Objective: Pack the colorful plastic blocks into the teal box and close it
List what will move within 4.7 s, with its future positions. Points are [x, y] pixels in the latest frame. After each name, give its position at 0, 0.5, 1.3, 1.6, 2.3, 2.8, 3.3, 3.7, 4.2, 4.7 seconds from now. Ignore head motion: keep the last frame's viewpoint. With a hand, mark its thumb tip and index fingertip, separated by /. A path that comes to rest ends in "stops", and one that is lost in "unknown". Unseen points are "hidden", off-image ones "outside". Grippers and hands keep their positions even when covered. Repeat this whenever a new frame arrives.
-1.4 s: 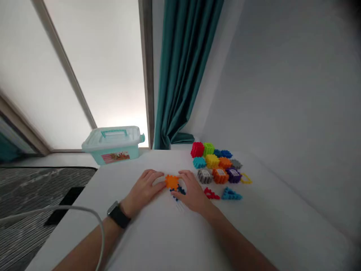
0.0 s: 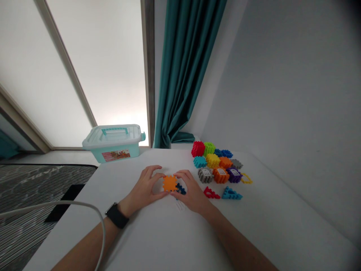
orange square tile: [170, 183] [168, 181] [170, 182] [170, 181] [168, 184] [170, 183] [170, 182] [172, 180] [177, 178] [196, 176]
left hand: [166, 192]/[166, 178] [166, 190]/[164, 177] [166, 190]/[165, 178] [165, 187]/[164, 182] [161, 184]/[166, 180] [164, 190]/[164, 177] [165, 190]/[164, 179] [167, 190]/[166, 178] [173, 186]/[171, 174] [193, 184]/[191, 171]
right hand: [171, 192]/[172, 178] [175, 191]/[173, 172] [174, 191]/[170, 175] [176, 190]/[171, 175] [175, 191]/[169, 176] [175, 190]/[170, 176] [173, 190]/[173, 175] [174, 189]/[175, 171] [178, 186]/[180, 169] [199, 184]/[200, 172]

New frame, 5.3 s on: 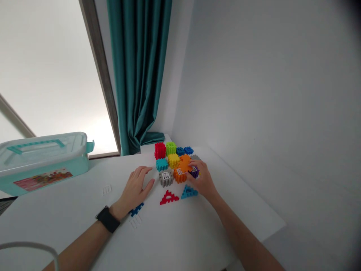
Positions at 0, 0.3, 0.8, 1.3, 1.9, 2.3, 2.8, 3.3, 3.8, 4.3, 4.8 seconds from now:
orange square tile: [185, 165] [187, 158] stops
blue square window tile: [136, 209] [136, 209] [136, 209] [136, 209] [136, 209] [136, 209] [136, 209] [132, 205] [124, 198] [125, 198] [125, 194]
left hand: [152, 181]/[153, 171] [152, 182]/[153, 172] [152, 182]/[153, 173] [152, 182]/[153, 174] [152, 183]/[154, 176] [151, 183]/[154, 177] [136, 189]/[139, 188] [126, 213]/[130, 202] [116, 206]/[117, 195] [117, 207]/[118, 199] [116, 205]/[116, 195]
right hand: [188, 172]/[189, 167] [192, 163]/[193, 160] [190, 162]/[191, 159] [189, 162]/[190, 159] [189, 162]/[190, 159] [188, 162]/[188, 155] [166, 179]/[163, 170] [143, 204]/[137, 205] [134, 203]/[126, 201] [131, 204]/[124, 195] [133, 201]/[124, 191]

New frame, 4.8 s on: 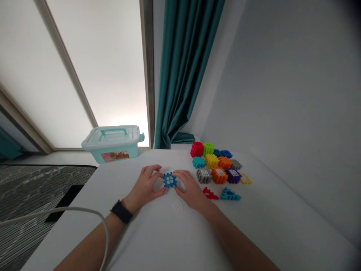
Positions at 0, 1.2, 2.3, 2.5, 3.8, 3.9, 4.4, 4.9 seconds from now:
right hand: [177, 187]/[171, 176] [177, 180]/[176, 176] [176, 190]/[170, 175] stops

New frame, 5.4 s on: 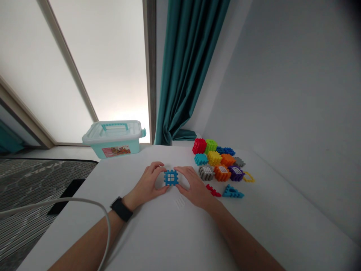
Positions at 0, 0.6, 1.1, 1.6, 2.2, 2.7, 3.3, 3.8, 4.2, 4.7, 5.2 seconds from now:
blue square window tile: [171, 178] [173, 175] [170, 175] [171, 180] [172, 178] [172, 177] [171, 176] [180, 175] [210, 168] [213, 159] [217, 170]
left hand: [167, 186]/[168, 173] [166, 182]/[165, 177] [161, 175]/[163, 174] [162, 177]/[165, 177] [168, 186]/[168, 173] [168, 186]/[168, 173] [167, 185]/[167, 172] [175, 184]/[177, 169] [202, 174]/[199, 168] [210, 151]/[207, 157] [226, 161]/[219, 167]
right hand: [178, 184]/[173, 170] [178, 184]/[174, 170] [177, 184]/[173, 171] [176, 187]/[171, 172] [177, 186]/[172, 171] [177, 186]/[172, 169] [178, 184]/[174, 169] [187, 184]/[182, 173] [213, 178]/[214, 173] [224, 178]/[221, 171] [222, 176]/[221, 164]

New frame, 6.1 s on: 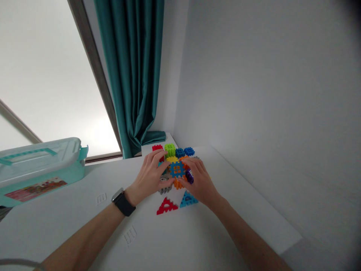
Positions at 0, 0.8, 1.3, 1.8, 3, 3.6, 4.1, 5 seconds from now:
blue square window tile: [177, 169] [187, 158] [187, 150] stops
small white window insert: [102, 199] [102, 199] [102, 199] [102, 199] [102, 199] [102, 199] [95, 201] [83, 204]
left hand: [172, 177]/[173, 165] [170, 170]/[171, 160] [166, 168]/[169, 161] [166, 169]/[169, 162] [166, 170]/[170, 163] [159, 184]/[163, 182] [113, 201]/[118, 199] [86, 209]/[86, 203]
right hand: [180, 177]/[180, 162] [188, 163]/[186, 155] [184, 154]/[183, 150] [181, 155]/[181, 151] [187, 154]/[184, 148] [181, 163]/[177, 162] [145, 190]/[140, 190] [115, 217]/[107, 215]

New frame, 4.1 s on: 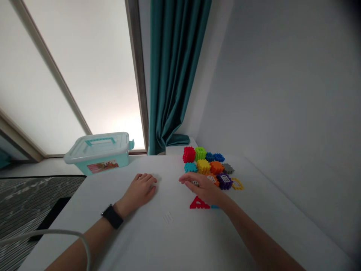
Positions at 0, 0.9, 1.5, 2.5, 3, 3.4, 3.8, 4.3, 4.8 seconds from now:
small white window insert: [138, 184] [128, 185] [146, 193] [152, 195] [152, 196] [153, 196] [152, 196] [156, 196] [155, 200]
left hand: [154, 188]/[156, 187] [132, 189]/[132, 185] [140, 196]/[144, 192] [148, 202]/[149, 193] [148, 203]/[150, 192] [148, 203]/[150, 193] [148, 204]/[151, 195] [145, 199]/[150, 193] [149, 207]/[151, 199]
right hand: [185, 183]/[179, 183] [156, 201]/[150, 198] [156, 206]/[149, 203] [156, 200]/[154, 197] [155, 201]/[151, 191] [155, 202]/[152, 192] [158, 202]/[152, 197] [160, 194]/[160, 199] [158, 196]/[159, 200]

